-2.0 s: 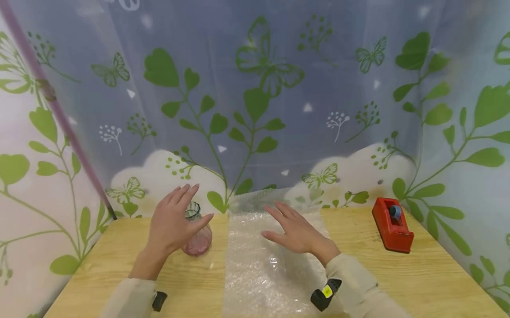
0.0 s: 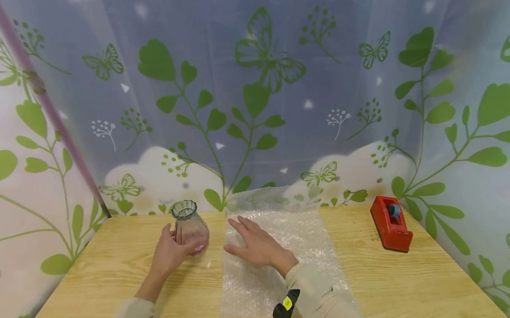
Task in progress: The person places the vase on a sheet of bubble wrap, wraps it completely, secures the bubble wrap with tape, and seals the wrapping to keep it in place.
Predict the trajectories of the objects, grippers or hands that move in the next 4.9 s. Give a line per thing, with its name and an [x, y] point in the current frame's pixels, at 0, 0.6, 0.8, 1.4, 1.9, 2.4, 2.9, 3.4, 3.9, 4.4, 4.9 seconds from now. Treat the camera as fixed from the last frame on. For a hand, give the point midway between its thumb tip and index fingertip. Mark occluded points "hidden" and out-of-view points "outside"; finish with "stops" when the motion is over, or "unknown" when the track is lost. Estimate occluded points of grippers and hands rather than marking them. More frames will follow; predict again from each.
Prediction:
pink and blue glass vase: [190, 228] [191, 227] [191, 227] [191, 227] [191, 228] [190, 225] [193, 220] [215, 217] [243, 224] [268, 239] [281, 245]
left hand: [189, 227] [196, 232] [195, 233] [194, 234] [194, 234] [192, 229] [193, 225] [213, 217] [229, 221] [248, 230] [258, 237]

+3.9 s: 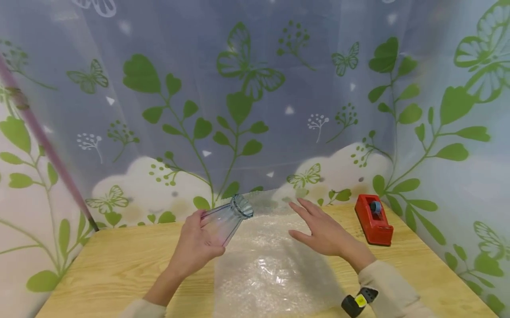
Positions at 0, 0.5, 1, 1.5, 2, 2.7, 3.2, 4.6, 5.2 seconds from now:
pink and blue glass vase: [225, 223] [248, 235] [259, 242] [265, 249] [274, 255] [275, 258] [272, 257] [276, 259] [278, 258]
left hand: [217, 225] [236, 233] [247, 239] [252, 245] [260, 251] [264, 252] [255, 252] [261, 255] [262, 253]
right hand: [289, 214] [298, 222] [298, 233] [290, 240] [286, 246] [294, 253] [293, 253] [289, 251] [275, 250]

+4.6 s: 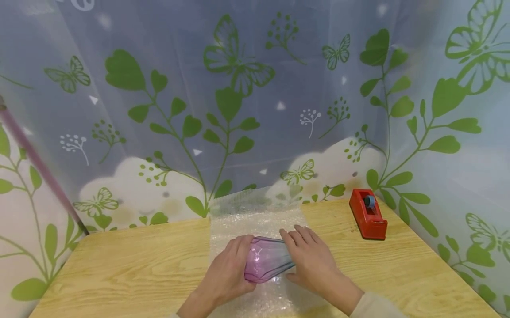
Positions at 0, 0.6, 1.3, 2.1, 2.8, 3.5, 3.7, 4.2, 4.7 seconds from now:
pink and blue glass vase: [270, 258] [272, 257] [272, 260] [271, 261] [271, 269] [271, 278] [271, 280] [273, 283] [275, 284]
left hand: [255, 254] [256, 252] [260, 256] [260, 256] [259, 268] [259, 275] [259, 277] [266, 278] [259, 281]
right hand: [284, 249] [269, 249] [268, 255] [266, 255] [266, 264] [266, 272] [266, 273] [268, 276] [268, 276]

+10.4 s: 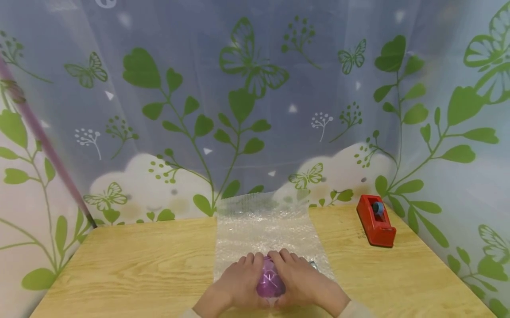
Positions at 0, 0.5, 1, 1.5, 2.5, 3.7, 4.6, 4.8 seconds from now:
left hand: [269, 278] [267, 284] [266, 284] [265, 281] [267, 265] [264, 273] [268, 281] [265, 281]

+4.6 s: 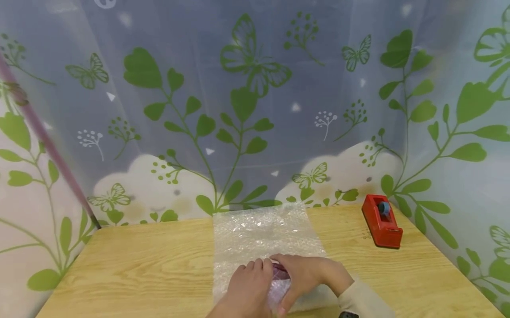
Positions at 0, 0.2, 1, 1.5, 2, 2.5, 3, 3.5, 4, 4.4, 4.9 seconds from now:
left hand: [271, 283] [268, 282] [265, 280] [267, 286] [266, 286] [261, 278] [265, 273] [261, 281] stops
right hand: [272, 276] [275, 270] [269, 272] [270, 280] [262, 281] [262, 282] [268, 282] [267, 288] [268, 285] [262, 273] [264, 279]

